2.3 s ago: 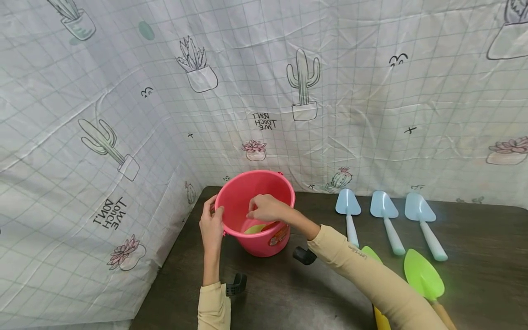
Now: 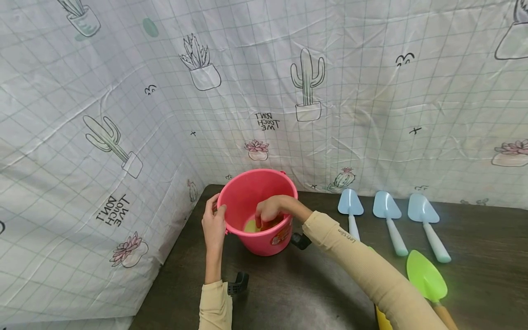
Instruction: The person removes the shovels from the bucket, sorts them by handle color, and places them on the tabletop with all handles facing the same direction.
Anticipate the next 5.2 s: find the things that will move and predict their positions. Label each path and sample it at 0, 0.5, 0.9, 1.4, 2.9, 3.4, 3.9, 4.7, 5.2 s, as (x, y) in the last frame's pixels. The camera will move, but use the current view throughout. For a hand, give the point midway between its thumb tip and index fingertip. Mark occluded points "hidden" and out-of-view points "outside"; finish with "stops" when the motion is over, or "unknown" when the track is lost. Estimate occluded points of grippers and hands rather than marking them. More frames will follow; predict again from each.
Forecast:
light green shovel with wooden handle: (257, 225) (258, 224) (255, 221) (254, 209) (285, 180) (314, 185) (368, 185) (427, 208) (453, 217)
right hand: (270, 227) (270, 224) (266, 215) (266, 205) (300, 181) (332, 188) (388, 191) (450, 216) (476, 229)

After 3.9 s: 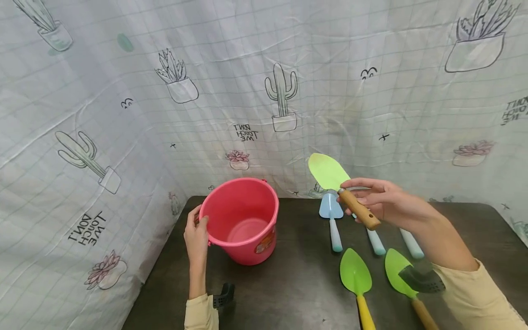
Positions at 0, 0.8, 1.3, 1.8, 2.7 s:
light green shovel with wooden handle: (341, 190) (395, 209) (418, 216) (427, 224) hidden
right hand: (360, 194) (416, 216) (439, 226) (447, 233) unknown

